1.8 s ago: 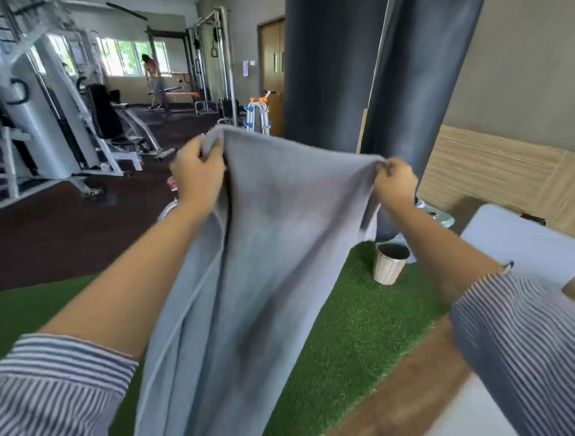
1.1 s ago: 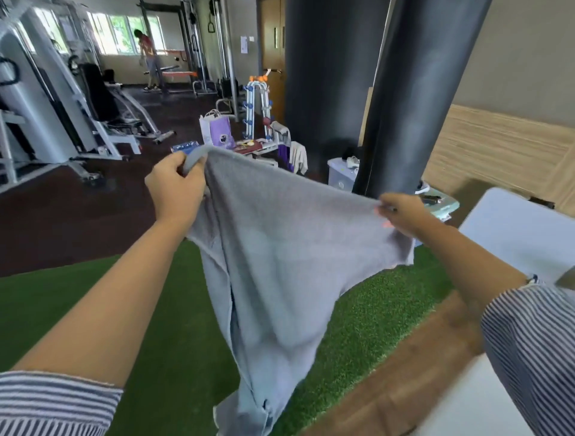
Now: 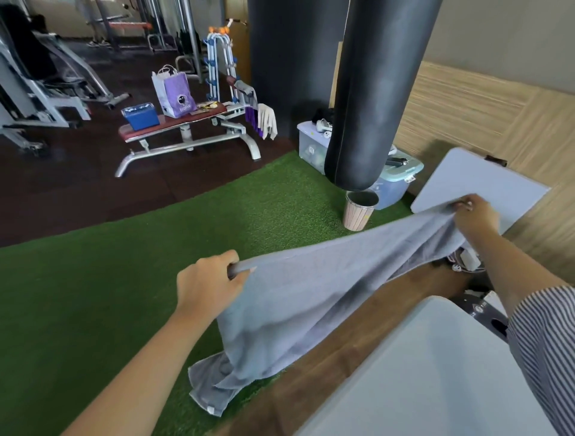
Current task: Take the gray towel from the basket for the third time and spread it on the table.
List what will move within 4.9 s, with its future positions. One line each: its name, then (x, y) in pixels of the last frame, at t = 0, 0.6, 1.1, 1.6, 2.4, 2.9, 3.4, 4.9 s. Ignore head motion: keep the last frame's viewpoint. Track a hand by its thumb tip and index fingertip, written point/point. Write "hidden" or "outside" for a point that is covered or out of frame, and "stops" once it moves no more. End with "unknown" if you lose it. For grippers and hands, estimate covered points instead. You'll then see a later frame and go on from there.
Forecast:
large gray towel: (310, 297) (364, 347) (366, 346) (295, 320) (359, 350) (381, 399) outside outside
left hand: (253, 266)/(228, 276) outside outside (251, 404)/(256, 415) outside outside unknown
right hand: (468, 206)/(462, 203) (563, 378)/(557, 371) outside (504, 289)/(489, 278) (524, 355)/(532, 364) outside outside unknown

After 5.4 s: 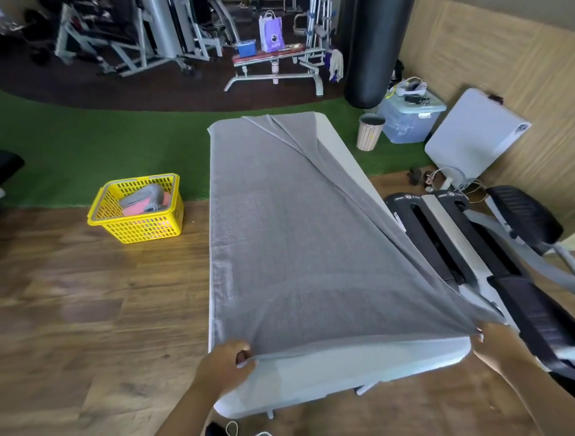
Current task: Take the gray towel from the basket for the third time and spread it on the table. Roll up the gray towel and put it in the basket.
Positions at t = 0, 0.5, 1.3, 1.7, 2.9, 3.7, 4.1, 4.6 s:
large gray towel: (296, 229) (302, 225) (311, 202) (311, 202) (311, 202) (298, 187) (300, 176) (303, 166)
left hand: (256, 358)/(249, 360) (221, 322)/(224, 313) (111, 250)/(120, 246) (142, 161)/(149, 163) (306, 113)/(311, 114) (306, 125)/(308, 126) (317, 114)/(315, 113) (319, 99)/(321, 98)
right hand: (483, 341)/(476, 339) (312, 308)/(315, 301) (190, 258)/(197, 260) (215, 193)/(211, 190) (328, 153)/(333, 153) (340, 137)/(344, 140) (342, 128)/(343, 133) (338, 128)/(342, 126)

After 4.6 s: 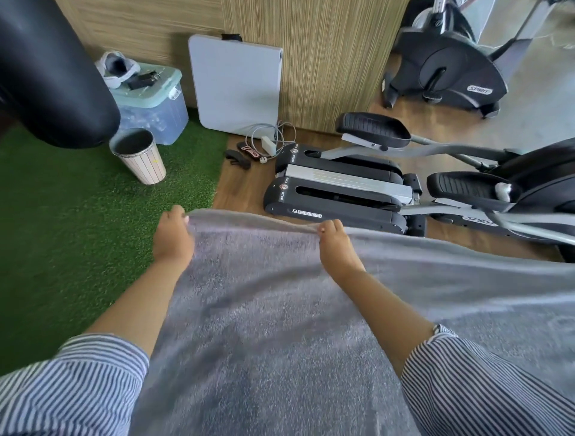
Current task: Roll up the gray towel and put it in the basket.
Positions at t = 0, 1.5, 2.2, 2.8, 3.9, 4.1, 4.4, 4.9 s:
large gray towel: (332, 337) outside outside outside outside outside outside outside
left hand: (187, 223)/(181, 216) outside outside outside outside outside outside outside
right hand: (328, 241)/(318, 231) outside outside outside outside outside outside outside

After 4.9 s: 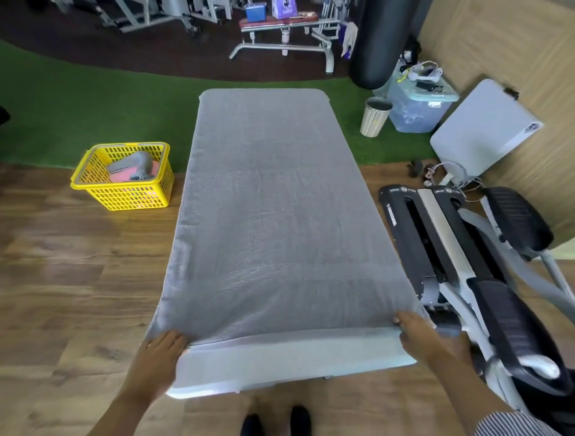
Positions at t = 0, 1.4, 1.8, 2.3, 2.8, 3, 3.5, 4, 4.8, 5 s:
left hand: (170, 358)/(184, 345) (163, 368)/(176, 354) (166, 354)/(172, 346) (163, 352)/(169, 345) (160, 367)/(171, 352) (164, 353)/(172, 343) (170, 356)/(177, 343) (164, 350)/(173, 338) (152, 366)/(171, 340) (156, 350)/(170, 331)
right hand: (412, 338)/(400, 328) (418, 347)/(417, 346) (416, 338)/(411, 333) (416, 349)/(411, 339) (424, 349)/(415, 347) (419, 338)/(415, 337) (417, 352)/(407, 335) (413, 339)/(406, 330) (415, 338)/(416, 343) (415, 336)/(414, 329)

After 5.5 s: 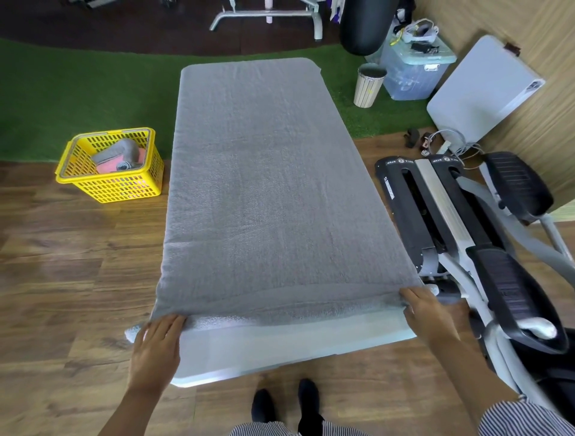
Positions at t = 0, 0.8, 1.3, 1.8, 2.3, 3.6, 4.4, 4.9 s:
left hand: (166, 338)/(176, 321) (178, 333)/(180, 323) (163, 337)/(173, 324) (168, 334)/(170, 327) (166, 325)/(161, 323) (144, 349)/(165, 326) (156, 341)/(158, 337) (168, 331)/(168, 319)
right hand: (415, 318)/(405, 304) (417, 319)/(402, 298) (407, 307)/(406, 308) (416, 310)/(408, 301) (422, 307)/(418, 308) (413, 310)/(417, 320) (407, 305)/(397, 300) (412, 309)/(401, 296)

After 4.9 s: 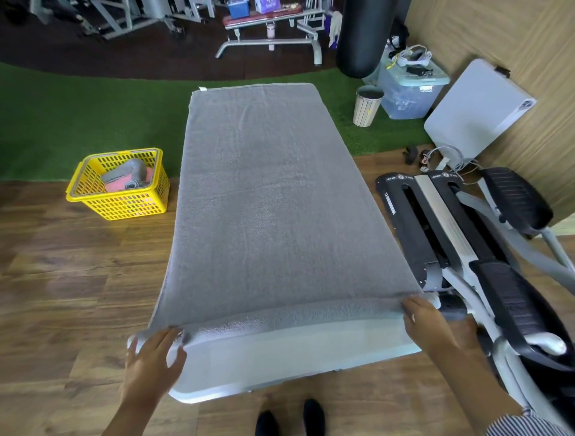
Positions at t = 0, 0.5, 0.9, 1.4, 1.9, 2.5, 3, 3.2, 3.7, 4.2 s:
large gray towel: (276, 211) (276, 218) (276, 217) (278, 218) (279, 217) (280, 218) (280, 223) stops
left hand: (176, 345)/(175, 332) (157, 364)/(178, 336) (182, 345)/(188, 331) (170, 352)/(187, 330) (175, 355)/(194, 331) (190, 346)/(192, 330) (188, 337)/(191, 327) (192, 341)/(194, 329) (185, 343)/(191, 337) (186, 339)/(190, 331)
right hand: (416, 322)/(405, 309) (419, 321)/(415, 323) (418, 331)/(404, 312) (417, 316)/(406, 305) (410, 320)/(404, 314) (409, 318)/(399, 305) (408, 310)/(400, 301) (408, 311)/(397, 302) (405, 314)/(398, 307) (411, 316)/(399, 303)

